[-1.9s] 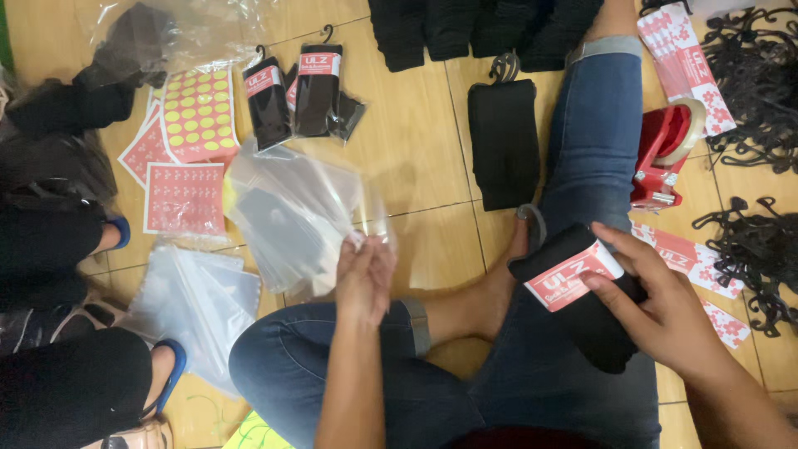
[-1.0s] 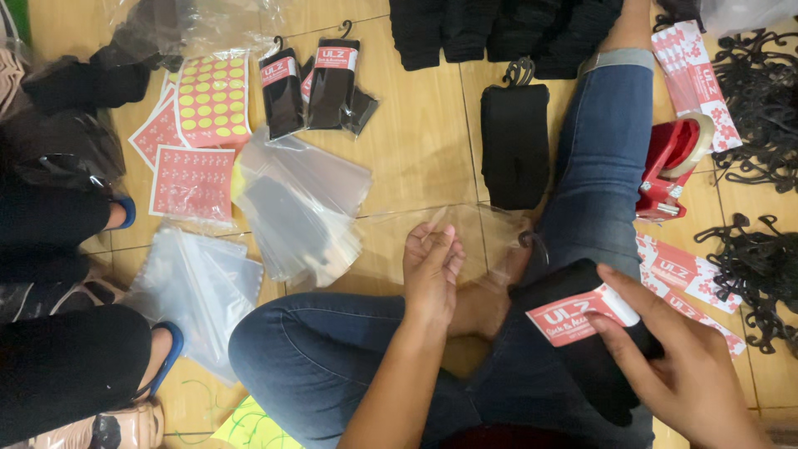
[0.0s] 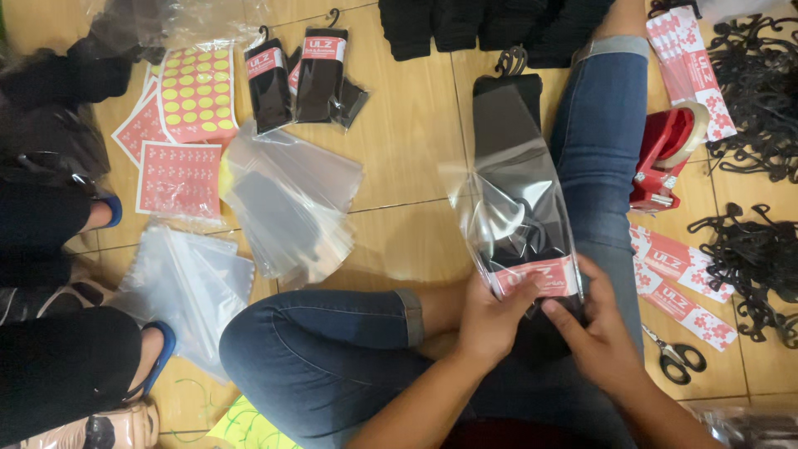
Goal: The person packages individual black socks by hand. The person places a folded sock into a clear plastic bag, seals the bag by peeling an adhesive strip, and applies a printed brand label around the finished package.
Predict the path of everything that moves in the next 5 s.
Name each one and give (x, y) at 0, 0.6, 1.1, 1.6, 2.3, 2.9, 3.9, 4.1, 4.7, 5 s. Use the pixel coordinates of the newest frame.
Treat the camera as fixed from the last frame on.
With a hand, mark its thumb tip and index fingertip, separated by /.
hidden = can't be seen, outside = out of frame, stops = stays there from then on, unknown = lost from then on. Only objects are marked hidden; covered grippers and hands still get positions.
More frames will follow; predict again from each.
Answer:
black socks with hook and pink label: (539, 299) (534, 333) (488, 320) (545, 317) (527, 291) (581, 321) (567, 313) (552, 297) (289, 89) (289, 89)
clear plastic bag: (514, 206) (509, 264) (490, 320) (546, 308) (523, 272) (580, 307) (560, 307) (548, 291) (290, 93) (290, 93)
black socks with hook: (507, 131) (507, 131) (507, 131) (507, 131) (507, 131) (507, 131) (507, 131) (507, 131) (512, 139) (585, 270)
left hand: (539, 276)/(535, 257) (463, 267)/(498, 252) (456, 256)/(473, 224) (556, 302)/(532, 234) (526, 275)/(517, 256) (528, 263)/(552, 284) (524, 285)/(544, 242) (530, 285)/(541, 220) (432, 225)/(411, 170) (577, 268)/(561, 202)
right hand: (550, 307)/(570, 254) (539, 322)/(532, 303) (563, 440)/(562, 414) (570, 261)/(560, 214) (601, 291)/(608, 280) (621, 251)/(606, 271) (638, 214)/(630, 222) (542, 276)/(550, 203) (524, 98)/(540, 79) (592, 287)/(609, 235)

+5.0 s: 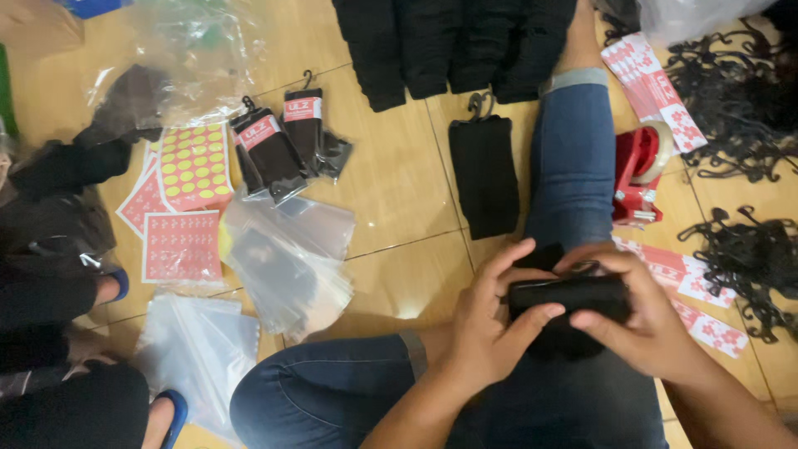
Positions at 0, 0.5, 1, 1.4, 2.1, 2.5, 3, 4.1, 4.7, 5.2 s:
black socks with hook: (567, 306) (560, 353) (564, 358) (564, 359) (578, 360) (568, 359) (580, 355) (575, 346) (572, 341) (642, 330)
pink ULZ paper label: (698, 324) (698, 324) (698, 324) (674, 316) (589, 327) (581, 324) (577, 328) (600, 327) (579, 339) (605, 337)
left hand: (556, 307)/(532, 243) (550, 305)/(533, 284) (567, 335)/(544, 298) (567, 341)/(553, 306) (583, 341)/(508, 253) (554, 318)/(536, 288) (571, 317)/(547, 299) (565, 338)/(568, 333) (524, 351)/(577, 344) (423, 270)/(401, 245)
right hand: (578, 320)/(586, 267) (663, 322)/(691, 299) (714, 289)/(726, 290) (653, 338)/(676, 308) (592, 324)/(593, 289) (592, 320)/(627, 289) (593, 331)/(621, 282) (640, 205)/(635, 199) (598, 308)/(564, 277) (664, 306)/(641, 307)

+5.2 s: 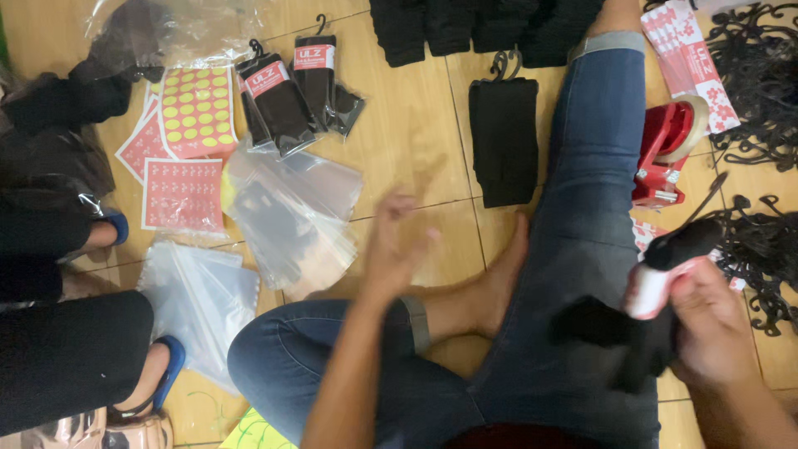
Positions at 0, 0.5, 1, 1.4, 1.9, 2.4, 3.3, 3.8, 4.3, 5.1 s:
black socks with hook: (655, 306) (620, 286) (587, 292) (586, 340) (583, 333) (553, 319) (526, 287) (520, 296) (572, 331) (556, 311)
pink ULZ paper label: (651, 289) (616, 249) (580, 272) (578, 318) (570, 312) (545, 297) (508, 259) (486, 254) (568, 318) (551, 316)
clear plastic bag: hidden (294, 224) (358, 228) (428, 206) (461, 244) (511, 215) (499, 217) (514, 284) (572, 327) (562, 301)
left hand: (434, 231)/(413, 204) (271, 254)/(244, 266) (360, 237)/(342, 222) (418, 219)/(404, 211) (436, 227)/(423, 228) (510, 238)/(504, 221) (521, 277)/(505, 256) (463, 268)/(486, 239) (575, 325)/(573, 310) (525, 255)/(526, 258)
right hand: (681, 283)/(656, 284) (633, 252)/(636, 253) (601, 281)/(615, 219) (605, 337)/(601, 280) (590, 327)/(586, 280) (563, 302)/(586, 238) (548, 308)/(560, 248) (546, 326)/(553, 356) (606, 259)/(608, 216) (548, 336)/(546, 277)

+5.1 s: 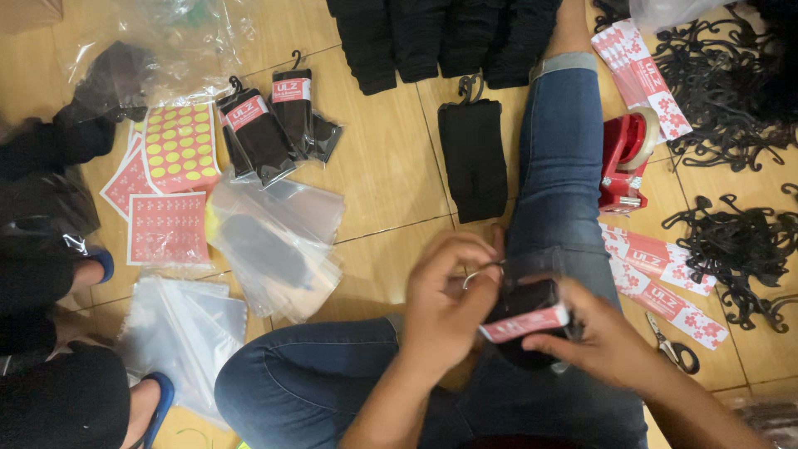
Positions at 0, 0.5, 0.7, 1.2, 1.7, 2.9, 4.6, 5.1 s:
black socks with hook: (529, 319) (559, 283) (581, 309) (606, 313) (569, 332) (558, 323) (259, 140) (259, 140)
pink ULZ paper label: (525, 324) (531, 232) (548, 238) (600, 258) (570, 372) (579, 339) (244, 121) (244, 121)
clear plastic bag: (534, 309) (563, 308) (585, 299) (601, 334) (568, 303) (551, 316) (261, 144) (261, 144)
left hand: (491, 267)/(491, 270) (575, 331)/(588, 318) (575, 317)/(584, 286) (613, 388)/(597, 278) (531, 271)/(546, 274) (517, 297)/(532, 264) unknown
right hand: (527, 345)/(522, 286) (613, 271)/(574, 230) (652, 343)/(622, 272) (702, 361)/(676, 344) (612, 266)/(581, 263) (620, 216)/(609, 218) unknown

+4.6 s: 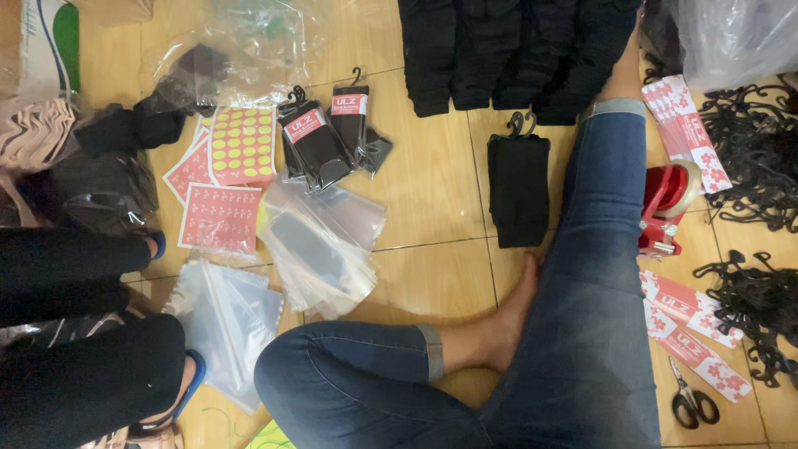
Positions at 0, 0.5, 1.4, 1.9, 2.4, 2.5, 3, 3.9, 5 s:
black socks with hook: (519, 191) (519, 191) (532, 192) (612, 366) (584, 369) (583, 372) (587, 374) (595, 368) (611, 364)
pink ULZ paper label: (696, 355) (696, 355) (696, 355) (696, 355) (678, 339) (677, 341) (678, 341) (585, 336) (597, 328)

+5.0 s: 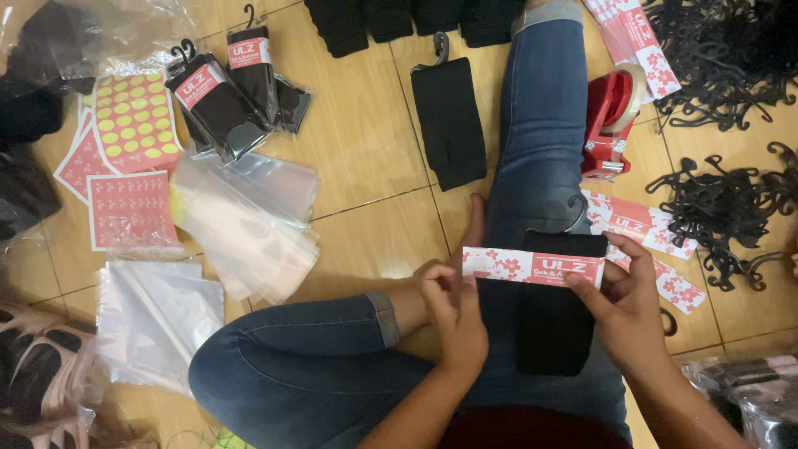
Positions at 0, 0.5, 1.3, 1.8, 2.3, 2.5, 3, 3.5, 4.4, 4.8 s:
black socks with hook: (559, 303) (547, 312) (533, 295) (521, 295) (580, 269) (578, 269) (538, 282) (498, 291) (473, 279) (506, 317)
pink ULZ paper label: (542, 267) (549, 281) (525, 279) (454, 316) (554, 232) (552, 234) (466, 302) (388, 354) (384, 292) (352, 346)
clear plastic bag: hidden hidden hidden hidden (254, 235) (255, 237) (283, 232) (399, 233) (438, 216) (469, 271)
left hand: (471, 278)/(458, 268) (533, 284)/(527, 283) (534, 309)/(531, 304) (507, 314)/(515, 294) (265, 259)/(231, 280) (239, 292)/(234, 293) (299, 239)/(280, 231) (394, 234)/(383, 221) (462, 264)/(448, 239) (423, 264)/(466, 241)
right hand: (571, 280)/(605, 237) (572, 285)/(586, 231) (608, 188)/(599, 192) (552, 296)/(528, 253) (590, 230)/(589, 224) (589, 228)/(591, 223) (547, 272)/(549, 214) (507, 288)/(508, 238) (495, 295)/(502, 236) (504, 346)/(504, 326)

